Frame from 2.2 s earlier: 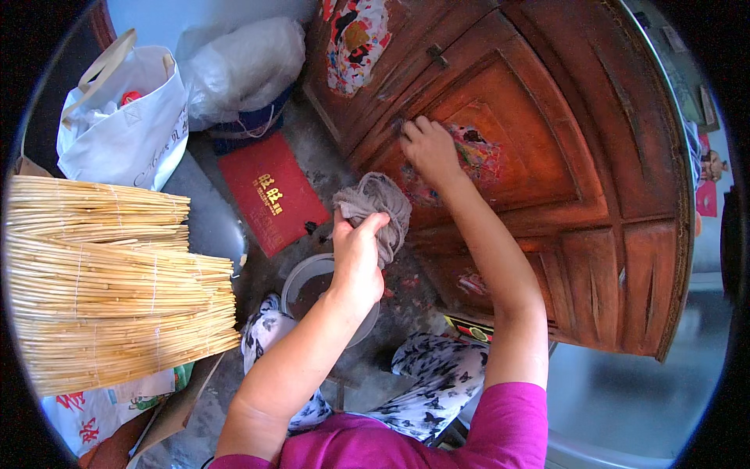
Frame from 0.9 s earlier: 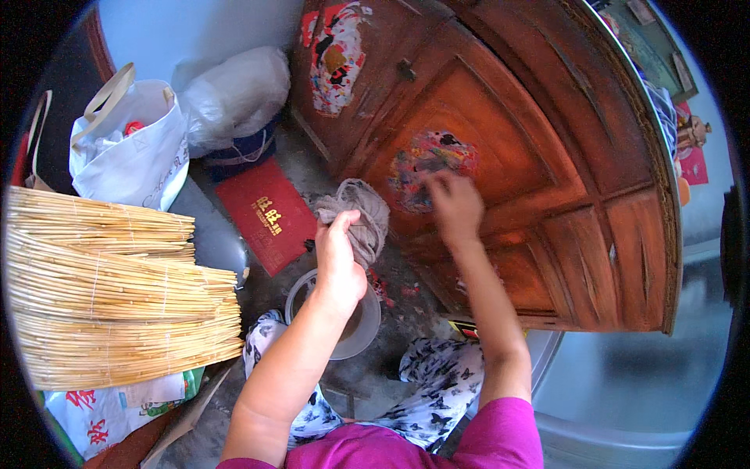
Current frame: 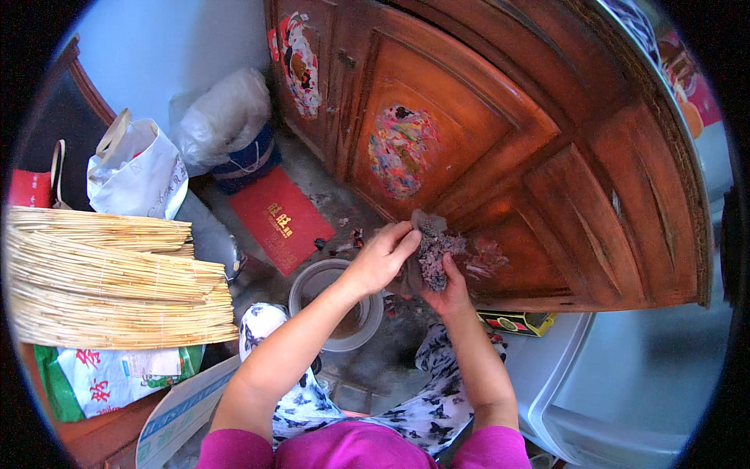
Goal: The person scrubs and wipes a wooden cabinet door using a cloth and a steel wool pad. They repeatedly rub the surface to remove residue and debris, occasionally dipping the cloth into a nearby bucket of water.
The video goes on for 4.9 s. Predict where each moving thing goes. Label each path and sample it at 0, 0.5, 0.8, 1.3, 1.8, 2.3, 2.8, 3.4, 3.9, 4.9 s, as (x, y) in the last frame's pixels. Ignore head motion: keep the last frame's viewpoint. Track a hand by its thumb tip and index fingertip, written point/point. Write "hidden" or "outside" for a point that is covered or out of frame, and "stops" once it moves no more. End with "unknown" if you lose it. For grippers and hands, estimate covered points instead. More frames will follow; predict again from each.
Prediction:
grey-brown cloth: (418, 249) (410, 287) (425, 287) (429, 290) (431, 287) (427, 287) (430, 287) (430, 284) (435, 284) (410, 146)
steel wool pad: (437, 256) (428, 278) (444, 279) (444, 274) (446, 269) (445, 269) (447, 267) (445, 265) (449, 264) (482, 266)
left hand: (419, 236)/(417, 231) (402, 123)/(395, 125) (403, 102)/(397, 109) (392, 101)/(390, 111) (399, 103)/(392, 110) (387, 104)/(382, 108) (393, 107)/(382, 109) (395, 120)/(382, 116) (420, 140)/(403, 131) (401, 130)/(371, 108)
right hand: (443, 254)/(423, 242) (429, 278)/(415, 265) (447, 277)/(433, 264) (451, 271)/(436, 257) (451, 267)/(438, 255) (448, 266)/(434, 253) (451, 265)/(436, 253) (450, 261)/(436, 250) (456, 260)/(443, 252) (492, 265)/(482, 247)

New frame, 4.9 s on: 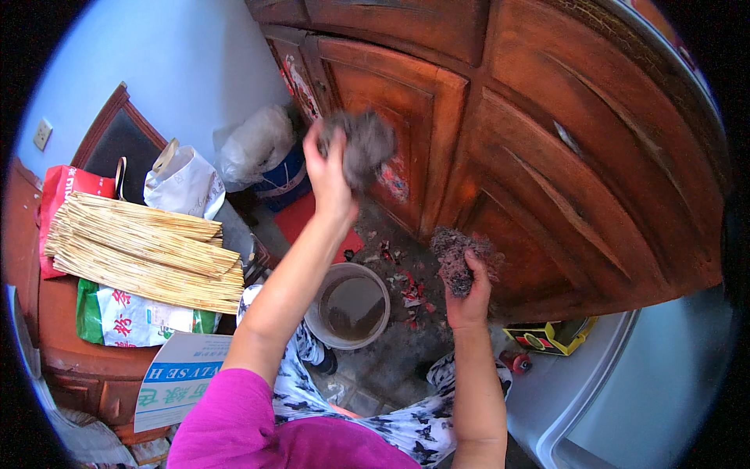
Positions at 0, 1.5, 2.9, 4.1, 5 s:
grey-brown cloth: (361, 145) (312, 208) (306, 207) (307, 206) (316, 207)
steel wool pad: (458, 258) (395, 130) (399, 149) (403, 124) (401, 199)
left hand: (339, 132)/(327, 121) (290, 193)/(308, 185) (289, 190)/(305, 187) (290, 189)/(305, 186) (300, 192)/(316, 188)
right hand: (467, 256)/(461, 239) (408, 141)/(396, 129) (410, 160)/(398, 150) (421, 135)/(400, 122) (411, 199)/(399, 191)

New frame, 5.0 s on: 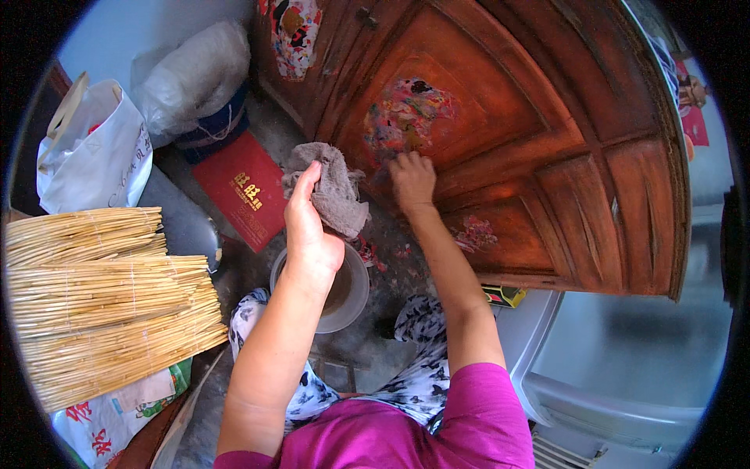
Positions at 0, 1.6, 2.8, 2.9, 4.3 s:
steel wool pad: (388, 168) (419, 117) (396, 125) (394, 123) (453, 115)
left hand: (310, 165)/(326, 159) (275, 176)/(321, 159) (298, 168)/(329, 156) stops
right hand: (399, 169)/(386, 159) (427, 135)/(415, 118) (406, 142)/(400, 131) (404, 142)/(398, 130) (464, 130)/(450, 109)

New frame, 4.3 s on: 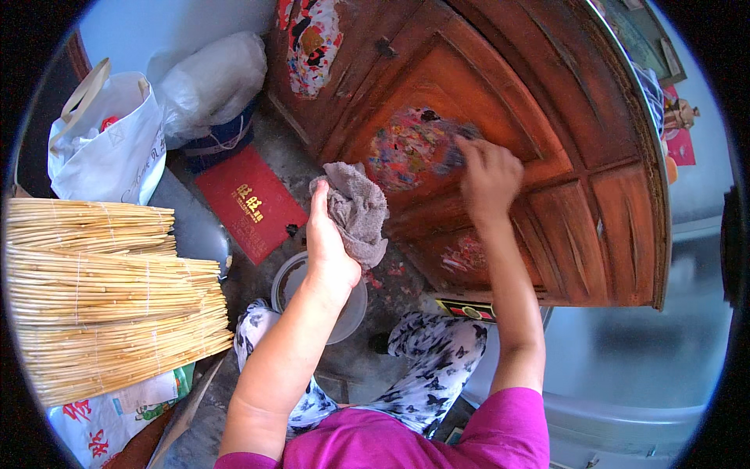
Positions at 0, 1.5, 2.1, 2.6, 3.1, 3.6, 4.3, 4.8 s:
grey-brown cloth: (357, 213) (360, 212) (360, 214) (361, 213) (361, 218) (363, 220) (357, 217) (392, 252)
steel wool pad: (461, 143) (414, 117) (437, 134) (448, 125) (443, 149) (398, 140) (400, 152) (395, 189)
left hand: (317, 181)/(345, 174) (323, 180)/(350, 174) (321, 181)/(350, 174) (322, 180)/(356, 174) (322, 177)/(360, 176) (323, 178)/(357, 177) (318, 181)/(348, 176) (376, 204)/(393, 217)
right hand: (470, 157)/(459, 137) (417, 132)/(412, 121) (442, 159)/(434, 140) (457, 141)/(450, 123) (452, 159)/(445, 146) (410, 157)/(400, 142) (412, 171)/(401, 153) (389, 203)/(395, 174)

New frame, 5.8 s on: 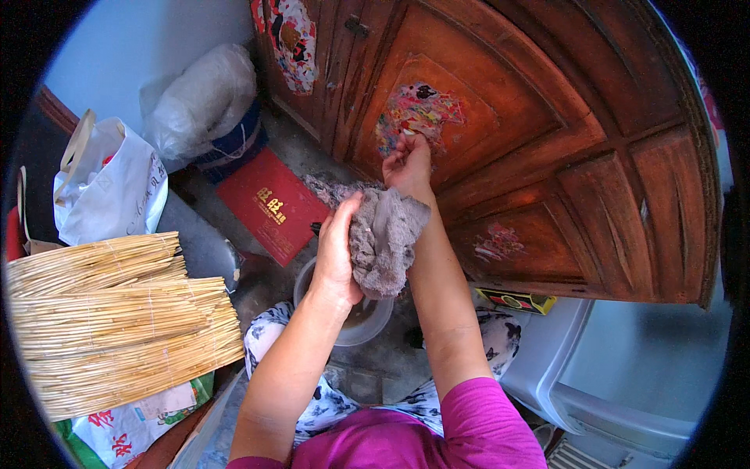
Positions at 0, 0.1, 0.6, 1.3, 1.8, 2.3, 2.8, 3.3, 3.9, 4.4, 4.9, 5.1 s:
grey-brown cloth: (386, 239) (385, 238) (385, 237) (394, 240) (427, 287) (338, 210) (334, 211) (334, 216) (343, 200) (341, 183) (419, 218) (439, 280)
steel wool pad: (335, 192) (333, 191) (331, 191) (334, 192) (410, 217) (273, 196) (275, 192) (278, 193) (264, 192) (247, 196) (337, 165) (416, 206)
white sticker paper scrap: (407, 134) (403, 136) (407, 136) (396, 156) hidden hidden hidden hidden hidden hidden hidden hidden
left hand: (352, 197)/(378, 196) (349, 196)/(376, 195) (348, 194)/(378, 193) (348, 197)/(377, 196) (420, 232)/(425, 223) (288, 187)/(324, 171) (290, 188)/(322, 168) (291, 189)/(323, 170) (274, 184)/(307, 159) (260, 181)/(286, 160) (355, 178)/(363, 168) (431, 233)/(398, 200)
right hand: (407, 134)/(403, 135) (401, 143)/(399, 144) (413, 130)/(399, 133) (393, 171)/(398, 177) (409, 220)/(407, 210) (404, 180)/(399, 173) (399, 158)/(395, 151) (407, 155)/(402, 153) (398, 156)/(384, 144) (406, 154)/(400, 142) (397, 160)/(388, 140) (431, 211)/(415, 184)

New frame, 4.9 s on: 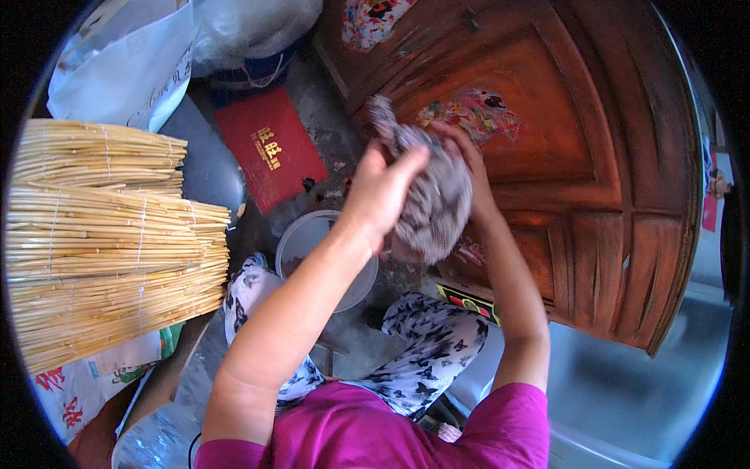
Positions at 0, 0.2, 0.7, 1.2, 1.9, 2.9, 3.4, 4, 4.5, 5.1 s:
grey-brown cloth: (434, 205) (432, 269) (456, 189) stops
steel wool pad: (396, 131) (445, 194) (456, 222) (475, 238) stops
left hand: (416, 150)/(415, 143) (454, 223)/(426, 183) (403, 153)/(384, 142) (405, 116)/(391, 107) (405, 117)/(393, 107) (421, 138)/(409, 126) (422, 134)/(408, 127) (424, 134)/(412, 127) (427, 138)/(413, 128) (410, 129)/(404, 128)
right hand: (444, 148)/(433, 126) (462, 204)/(444, 174) (471, 215)/(457, 208) (489, 235)/(475, 225) stops

